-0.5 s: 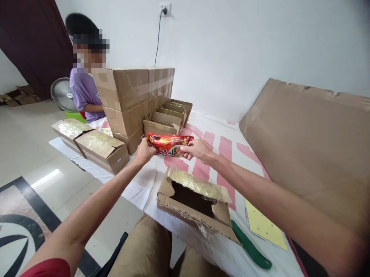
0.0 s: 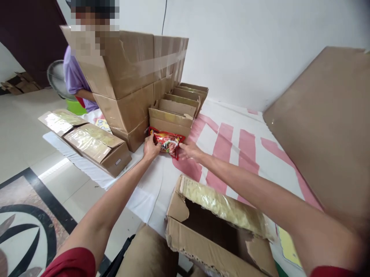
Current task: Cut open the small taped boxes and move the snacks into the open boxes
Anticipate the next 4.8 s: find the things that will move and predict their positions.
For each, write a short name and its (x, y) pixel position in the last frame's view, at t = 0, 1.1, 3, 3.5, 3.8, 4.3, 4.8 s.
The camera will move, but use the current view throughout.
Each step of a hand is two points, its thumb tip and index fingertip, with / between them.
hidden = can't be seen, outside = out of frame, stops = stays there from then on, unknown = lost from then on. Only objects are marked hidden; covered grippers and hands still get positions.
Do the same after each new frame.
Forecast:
small taped cardboard box: (219, 231) (219, 231) (165, 133) (170, 127) stops
small taped cardboard box: (98, 148) (98, 148) (98, 148) (98, 148) (98, 148) (107, 158) (214, 221)
left hand: (159, 145)/(154, 134) (156, 171)/(156, 158) (168, 143)/(152, 134) (175, 137)/(160, 129) (134, 174)/(124, 158) (85, 162)/(66, 154) (186, 216)/(178, 192)
right hand: (174, 143)/(175, 144) (226, 179)/(220, 170) unknown

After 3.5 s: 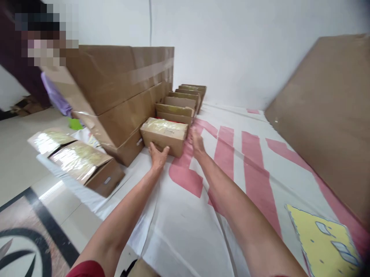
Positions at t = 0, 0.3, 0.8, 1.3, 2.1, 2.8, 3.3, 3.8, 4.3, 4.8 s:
small taped cardboard box: (87, 167) (87, 167) (91, 177) (220, 263) (223, 267) (210, 257) (215, 260) (222, 259) outside outside
green utility knife: outside outside outside outside outside (204, 238) (224, 251) outside outside outside
left hand: (171, 147)/(154, 139) (117, 197)/(104, 179) (65, 185)/(47, 176) (178, 254)/(168, 219) (170, 231)/(178, 209) (171, 229)/(177, 206) (169, 229)/(175, 205) (168, 229)/(173, 206) outside/(171, 266) outside
right hand: (190, 125)/(186, 132) (134, 180)/(143, 158) (106, 201)/(110, 162) outside/(313, 275) outside (215, 251)/(213, 241) (252, 274)/outside outside outside outside

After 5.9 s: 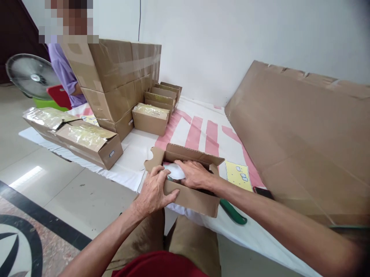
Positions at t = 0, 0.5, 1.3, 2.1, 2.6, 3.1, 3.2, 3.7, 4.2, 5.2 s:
small taped cardboard box: (188, 181) (195, 175) (195, 175) (195, 175) (195, 175) (195, 175) (195, 175) (205, 163) (152, 140) (150, 126)
pack of wet wipes: (178, 172) (217, 161) (227, 58) (150, 130) (144, 129) (147, 130) (147, 130) (147, 130) hidden hidden
left hand: (174, 188)/(171, 175) (180, 166)/(170, 146) (187, 15)/(187, 38) (134, 129)/(134, 131) (140, 128)/(141, 130) (149, 180)/(154, 166) (153, 192)/(155, 171) (186, 156)/(173, 137) (142, 143)/(125, 138) (154, 136)/(136, 130)
right hand: (180, 180)/(175, 167) (229, 165)/(225, 137) (258, 70)/(267, 34) (165, 134)/(158, 121) (159, 136)/(154, 129) (229, 168)/(222, 153) (235, 174)/(229, 159) (219, 197)/(233, 171) (165, 155)/(177, 131) (161, 137)/(171, 118)

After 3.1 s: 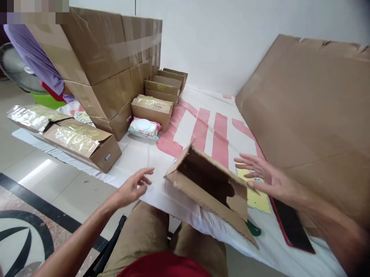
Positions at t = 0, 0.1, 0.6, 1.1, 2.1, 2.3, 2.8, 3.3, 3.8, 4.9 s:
small taped cardboard box: (211, 189) (211, 189) (215, 169) (150, 141) (149, 123) (152, 117) (156, 109) (150, 109) stops
small taped cardboard box: (84, 144) (84, 144) (84, 144) (84, 144) (84, 144) (84, 144) (84, 144) (84, 144) (141, 164) (187, 182)
green utility knife: (253, 229) (253, 229) (253, 229) (253, 229) (253, 229) (253, 229) (253, 229) (253, 229) (253, 229) (243, 189)
left hand: (148, 187)/(155, 170) (153, 200)/(155, 175) (191, 160)/(175, 135) (139, 145)/(121, 138) (154, 134)/(134, 127) (156, 128)/(137, 121) (159, 119)/(142, 113) (123, 168)/(121, 157) (97, 178)/(90, 166) (158, 162)/(155, 147)
right hand: (245, 175)/(235, 155) (251, 183)/(242, 162) (229, 206)/(247, 176) (167, 158)/(180, 129) (162, 136)/(173, 112) (164, 128)/(175, 106) (166, 116)/(176, 98) (112, 151)/(116, 121) (161, 175)/(148, 144) (242, 191)/(230, 180)

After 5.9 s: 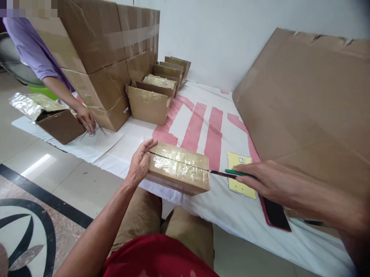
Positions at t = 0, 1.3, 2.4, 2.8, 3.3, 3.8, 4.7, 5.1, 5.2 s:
yellow snack box: hidden (176, 171) (208, 153) (212, 108) outside (141, 107) (134, 111) (124, 106) (124, 106)
green utility knife: (234, 174) hidden (227, 200) stops
left hand: (151, 152)/(153, 140) (155, 175)/(160, 174) (158, 154)/(158, 127) (165, 117)/(159, 101) (211, 8)/outside (131, 113)/(127, 109) (144, 128)/(142, 120) (147, 179)/(153, 158) (150, 176)/(153, 161)
right hand: (241, 178)/(241, 177) (193, 185)/(186, 184) (237, 141)/(231, 121) (249, 125)/(249, 94) (335, 15)/outside (163, 112)/(167, 104) (167, 118)/(169, 116) (213, 190)/(214, 157) (202, 192)/(209, 156)

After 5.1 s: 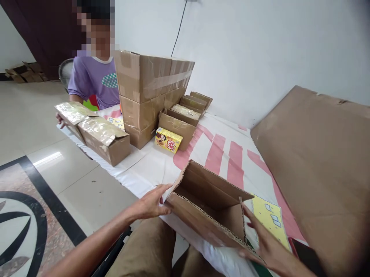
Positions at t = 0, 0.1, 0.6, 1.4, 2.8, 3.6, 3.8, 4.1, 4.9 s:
small taped cardboard box: (209, 209) (207, 205) (206, 167) (193, 154) (167, 139) (175, 132) (176, 130) (179, 127) (180, 128)
small taped cardboard box: (105, 139) (105, 139) (105, 139) (141, 154) (143, 162) (143, 162) (143, 162) (143, 162) (139, 156)
left hand: (166, 210)/(174, 186) (169, 206)/(173, 189) (173, 179)/(166, 161) (159, 166)/(164, 163) (178, 155)/(163, 147) (186, 145)/(172, 139) (187, 143)/(174, 137) (190, 140)/(176, 134) (132, 169)/(124, 155)
right hand: (239, 241)/(239, 199) (226, 240)/(234, 197) (218, 186)/(226, 166) (204, 176)/(217, 151) (190, 180)/(191, 171) (190, 181)/(191, 171) (190, 181)/(191, 172) (191, 181)/(191, 172) (146, 173)/(162, 147)

